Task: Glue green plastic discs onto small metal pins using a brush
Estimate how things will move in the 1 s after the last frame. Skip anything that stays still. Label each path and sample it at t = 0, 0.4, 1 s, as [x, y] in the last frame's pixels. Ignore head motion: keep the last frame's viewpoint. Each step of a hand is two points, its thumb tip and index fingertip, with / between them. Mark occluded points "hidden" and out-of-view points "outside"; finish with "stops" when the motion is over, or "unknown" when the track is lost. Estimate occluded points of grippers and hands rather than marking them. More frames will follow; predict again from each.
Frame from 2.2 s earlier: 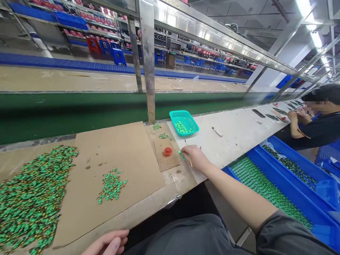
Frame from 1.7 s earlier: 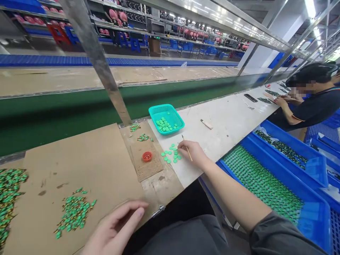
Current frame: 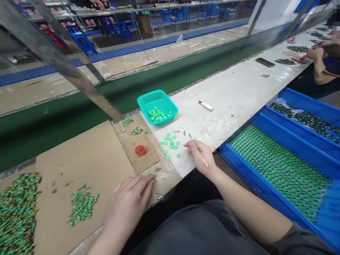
thin wooden brush: [199, 152] [193, 142] [237, 157]
left hand: [149, 183]/[150, 181] [152, 177]/[154, 179] [154, 179]/[152, 173]
right hand: [189, 142]/[185, 149] [189, 130]/[182, 145] [230, 151]/[218, 154]

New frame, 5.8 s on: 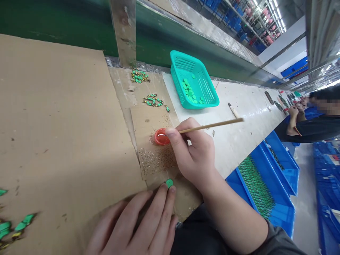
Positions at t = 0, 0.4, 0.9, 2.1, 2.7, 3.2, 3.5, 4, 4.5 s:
thin wooden brush: [205, 127] [236, 199] [230, 199] [253, 187] [240, 201] [239, 201] [241, 202] hidden outside
green plastic disc: [169, 183] [172, 181] [172, 181] [176, 187] [169, 191] stops
left hand: [169, 213]/[173, 189] [170, 225]/[176, 199] [167, 223]/[176, 202] [175, 219]/[175, 204] unknown
right hand: [168, 128]/[176, 144] [188, 192]/[190, 198] [181, 194]/[184, 200] [213, 185]/[209, 193] [219, 205]/[206, 194] [213, 203]/[201, 195] [208, 203]/[201, 196] unknown

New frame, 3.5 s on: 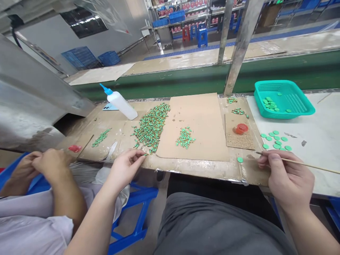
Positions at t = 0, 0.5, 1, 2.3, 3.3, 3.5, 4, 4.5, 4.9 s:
thin wooden brush: [300, 164] [263, 195] [287, 193] [278, 163] [296, 148] [293, 153] [279, 146] [272, 140] [261, 136]
small green and gold pin: [146, 154] [238, 172] [279, 160] [262, 143] [274, 147] [279, 149] [288, 155] [287, 154] hidden
left hand: [146, 154]/[142, 154] [205, 171]/[208, 174] [244, 165]/[233, 166] [232, 150]/[227, 147] [241, 152]/[241, 152] [243, 153]/[243, 152] [242, 152]/[247, 152] [243, 153]/[245, 153] [244, 152]/[242, 153]
right hand: [265, 150]/[263, 156] [226, 179]/[222, 172] [246, 169]/[245, 169] [279, 157]/[269, 141] [285, 149]/[279, 145] [285, 152]/[282, 159] [271, 145]/[263, 142] [266, 142]/[258, 137] [263, 141]/[250, 137]

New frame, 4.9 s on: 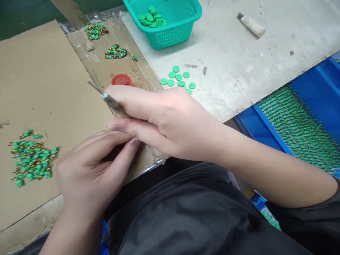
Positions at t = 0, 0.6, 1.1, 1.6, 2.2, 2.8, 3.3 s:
thin wooden brush: [114, 105] [150, 116] [130, 130] [181, 132] [187, 157] [263, 145] [256, 154]
green plastic disc: [146, 138] [146, 139] [142, 142] [137, 147] [144, 153] [216, 63] [215, 67]
small green and gold pin: hidden hidden hidden [127, 145] [129, 153] [220, 56] [219, 62]
left hand: [136, 138]/[140, 137] [136, 140]/[139, 138] [133, 142]/[138, 144] [119, 143]/[123, 143] [122, 153]/[129, 150] [224, 58]/[214, 49] [194, 117]/[185, 113]
right hand: [109, 120]/[106, 117] [122, 129]/[124, 125] [110, 151]/[113, 139] [176, 108]/[189, 129] [190, 140]/[190, 152] [283, 133]/[246, 147] [276, 141]/[241, 153]

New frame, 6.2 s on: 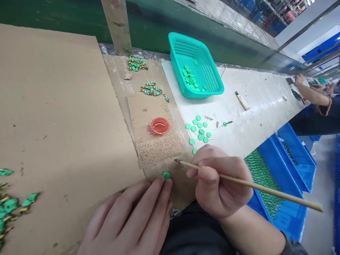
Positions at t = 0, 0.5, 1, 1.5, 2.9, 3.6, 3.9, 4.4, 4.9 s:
thin wooden brush: [242, 182] [220, 174] [223, 176] [227, 194] [251, 130] [193, 111] [194, 110] [219, 163] [218, 165]
left hand: [157, 211]/[171, 192] [165, 214]/[171, 189] [166, 212]/[170, 188] [161, 217]/[171, 192] [167, 210]/[173, 184] [167, 205]/[171, 186] [166, 207]/[170, 187] [168, 209]/[172, 183] [169, 210]/[172, 186]
right hand: [204, 169]/[197, 171] [185, 170]/[187, 176] [189, 170]/[189, 175] [191, 183]/[192, 199] [202, 128]/[200, 142] [168, 111]/[177, 129] [168, 110]/[177, 128] [191, 160]/[192, 170] [189, 161]/[191, 170]

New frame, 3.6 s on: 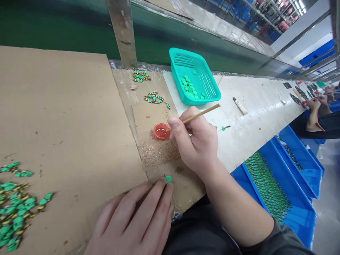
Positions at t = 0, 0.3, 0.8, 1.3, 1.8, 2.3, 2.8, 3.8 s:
thin wooden brush: [191, 118] [192, 118] [216, 164] [215, 167] [225, 194] [222, 196] [224, 205] [220, 198]
left hand: [168, 207]/[172, 189] [167, 209]/[172, 189] [169, 210]/[173, 186] [170, 212]/[173, 188] [167, 217]/[175, 193] [166, 219]/[175, 196] [165, 221]/[176, 198] [167, 217]/[177, 190]
right hand: [169, 119]/[177, 134] [169, 118]/[177, 133] [191, 163]/[191, 171] [188, 163]/[190, 172] [196, 188]/[195, 198] [191, 189]/[193, 199] [190, 196]/[188, 200] [187, 192]/[188, 199]

